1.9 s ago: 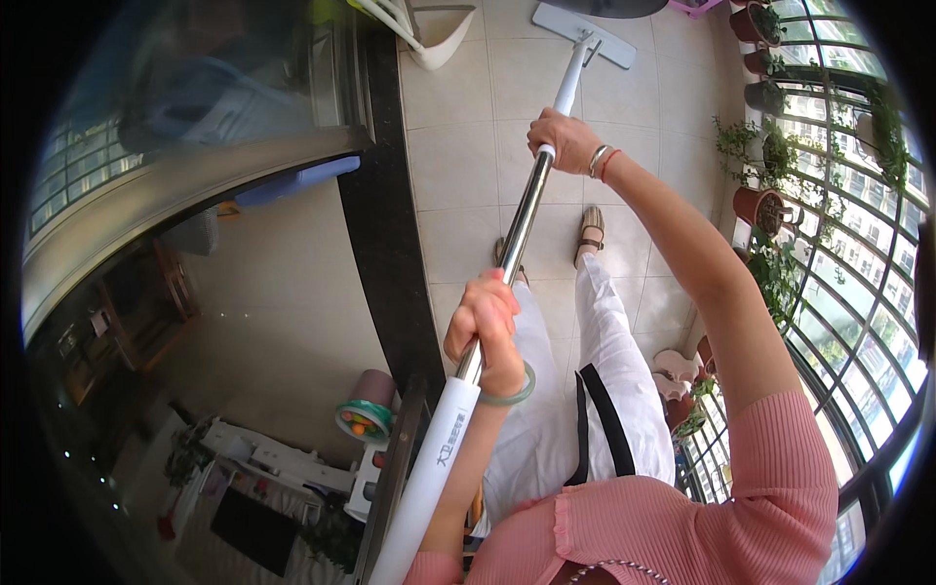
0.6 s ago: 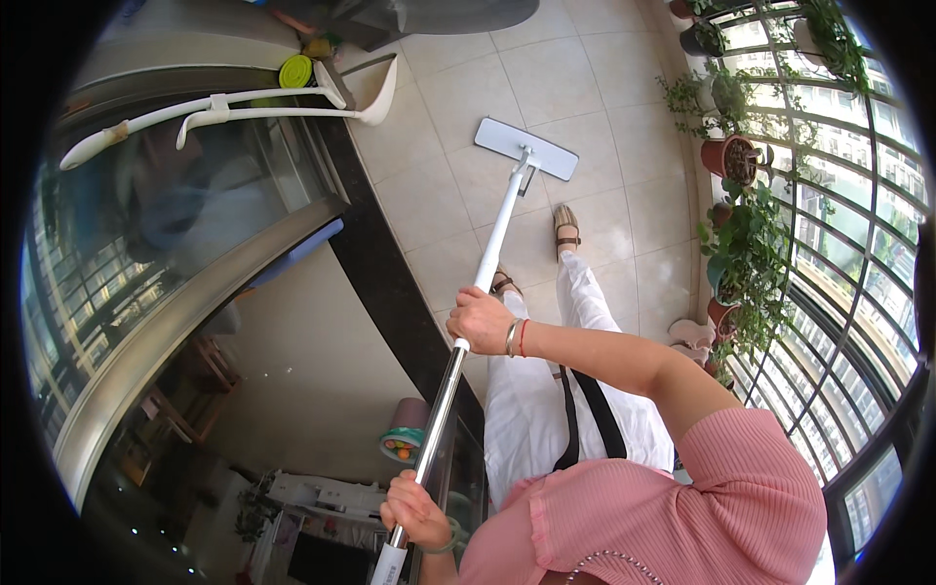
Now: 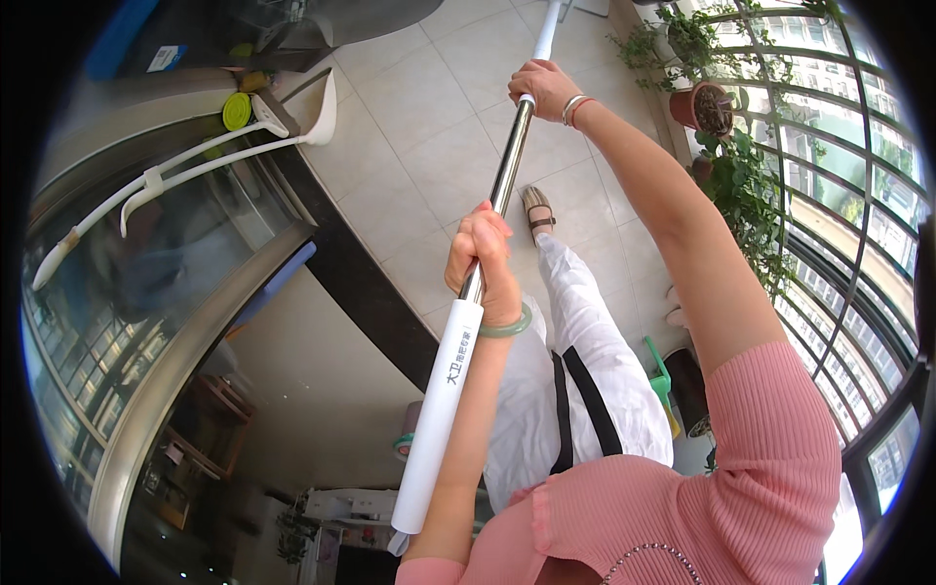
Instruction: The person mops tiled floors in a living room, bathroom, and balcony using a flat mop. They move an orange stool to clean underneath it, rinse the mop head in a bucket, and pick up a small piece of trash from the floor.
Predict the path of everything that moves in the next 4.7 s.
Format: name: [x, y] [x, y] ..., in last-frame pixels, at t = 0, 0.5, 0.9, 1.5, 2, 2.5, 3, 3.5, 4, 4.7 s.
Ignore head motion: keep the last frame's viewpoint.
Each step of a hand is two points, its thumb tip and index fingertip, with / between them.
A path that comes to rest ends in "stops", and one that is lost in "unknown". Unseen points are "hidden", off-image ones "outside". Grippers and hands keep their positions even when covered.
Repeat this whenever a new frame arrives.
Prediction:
white flat mop with steel pole: [522, 117] [418, 380] [511, 290] [639, 250] [648, 313] [560, 415] [693, 370] [726, 305] [692, 240] [457, 388]
left hand: [483, 223]/[493, 250] [355, 515]/[365, 527] [451, 440]/[462, 450] [602, 365]/[597, 389] [619, 417]/[610, 434] [535, 537]/[522, 547] [706, 436]/[699, 439] [764, 366]/[756, 378] [739, 343]/[713, 378] [385, 523]/[393, 539]
right hand: [524, 106]/[519, 102] [415, 355]/[420, 355] [501, 263]/[505, 263] [604, 223]/[605, 225] [615, 281]/[621, 284] [523, 369]/[526, 375] [676, 320]/[673, 331] [689, 252]/[687, 263] [628, 189]/[634, 195] [442, 356]/[444, 355]

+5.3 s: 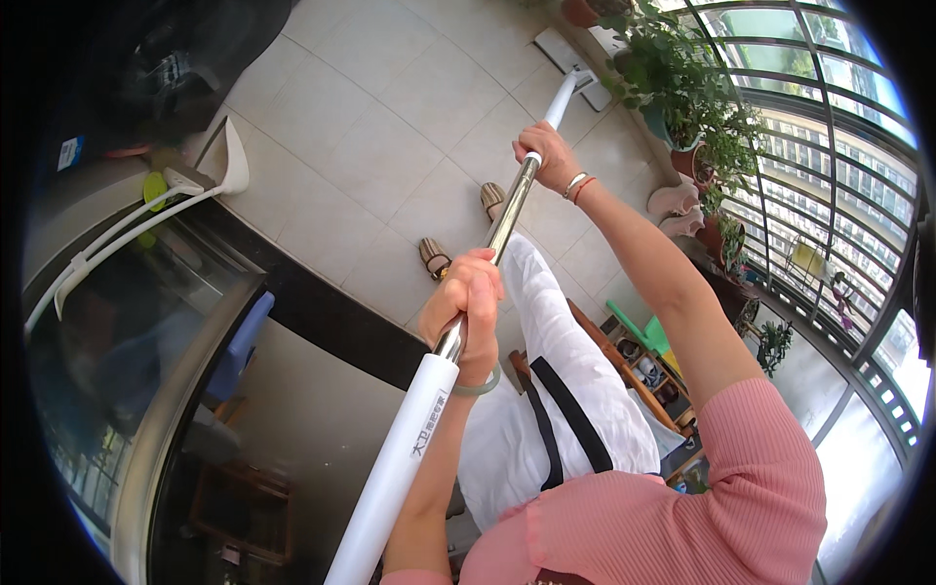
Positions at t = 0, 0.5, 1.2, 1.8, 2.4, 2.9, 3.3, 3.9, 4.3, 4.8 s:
white flat mop with steel pole: [528, 170] [400, 382] [480, 225] [517, 148] [534, 125] [537, 113] [509, 132] [445, 167] [410, 220] [461, 298]
small piece of trash: hidden hidden hidden hidden [579, 60] [543, 65] hidden hidden hidden hidden
left hand: [478, 278]/[480, 311] [348, 565]/[370, 580] [429, 306]/[432, 292] [452, 179]/[449, 176] [491, 113]/[473, 111] [500, 112]/[487, 113] [499, 155]/[483, 151] [296, 304]/[313, 285] [230, 436]/[262, 441] [358, 578]/[375, 575]
right hand: [522, 156]/[526, 157] [400, 364]/[403, 364] [489, 175]/[472, 166] [591, 60]/[589, 59] [586, 58]/[585, 57] [543, 61]/[544, 64] [506, 110]/[496, 112] [472, 173]/[474, 162] [400, 206]/[429, 207] [437, 280]/[438, 280]

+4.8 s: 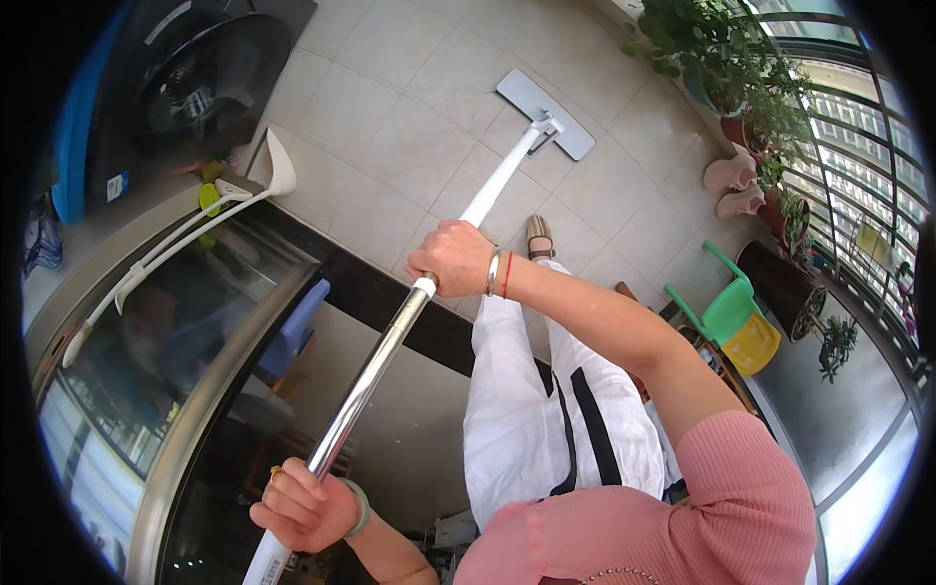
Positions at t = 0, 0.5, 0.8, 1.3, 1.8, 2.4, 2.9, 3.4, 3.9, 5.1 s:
white flat mop with steel pole: [420, 295] [630, 211] [586, 276] [396, 393] [588, 421] [414, 363] [311, 424] [375, 434] [364, 404] [257, 406]
left hand: [270, 517]/[297, 524] [556, 338]/[554, 361] [481, 416]/[477, 437] [315, 579]/[305, 583] outside outside outside outside [311, 539]/[303, 545] [255, 538]/[256, 540]
right hand: [428, 274]/[429, 274] [613, 191]/[612, 190] [570, 245]/[572, 247] [383, 324]/[402, 329] [564, 342]/[579, 349] [412, 271]/[418, 274] [326, 380]/[331, 373] [402, 361]/[407, 360] [405, 338]/[409, 339] [296, 352]/[297, 351]

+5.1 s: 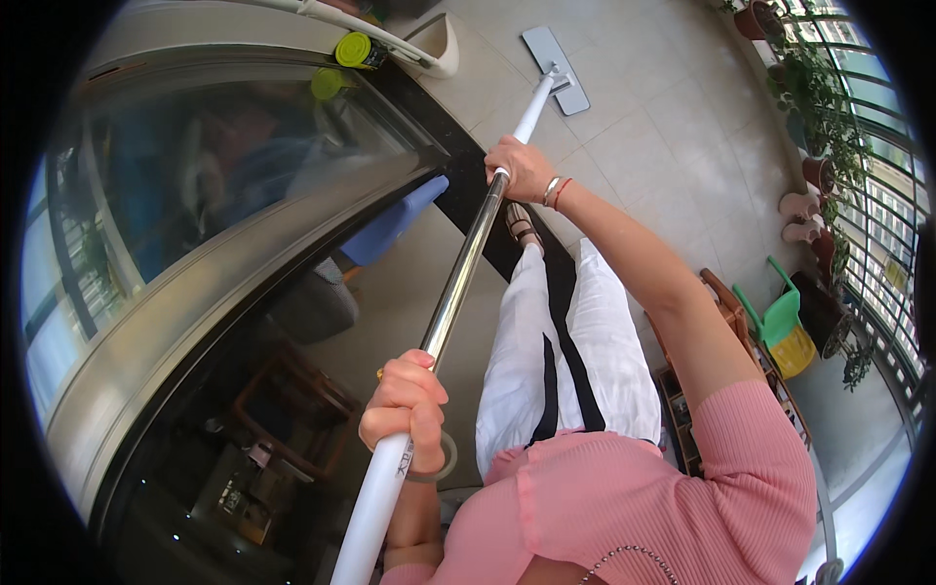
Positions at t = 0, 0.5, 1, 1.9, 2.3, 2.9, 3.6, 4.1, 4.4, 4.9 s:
white flat mop with steel pole: [497, 186] [438, 267] [637, 255] [544, 269] [678, 276] [614, 338] [447, 258] [463, 285] [526, 308] [486, 259]
left hand: [433, 408]/[417, 419] [380, 496]/[377, 507] [593, 386]/[574, 390] [418, 515]/[404, 502] [621, 376]/[613, 382] [557, 440]/[545, 447] [355, 488]/[321, 491] [399, 491]/[380, 502] [443, 470]/[414, 470] [379, 411]/[360, 421]
right hand: [498, 180]/[501, 179] [444, 257]/[448, 250] [623, 244]/[630, 246] [504, 251]/[507, 250] [651, 248]/[653, 249] [587, 300]/[592, 306] [429, 203]/[438, 216] [453, 236]/[463, 241] [533, 265]/[540, 274] [496, 226]/[504, 230]

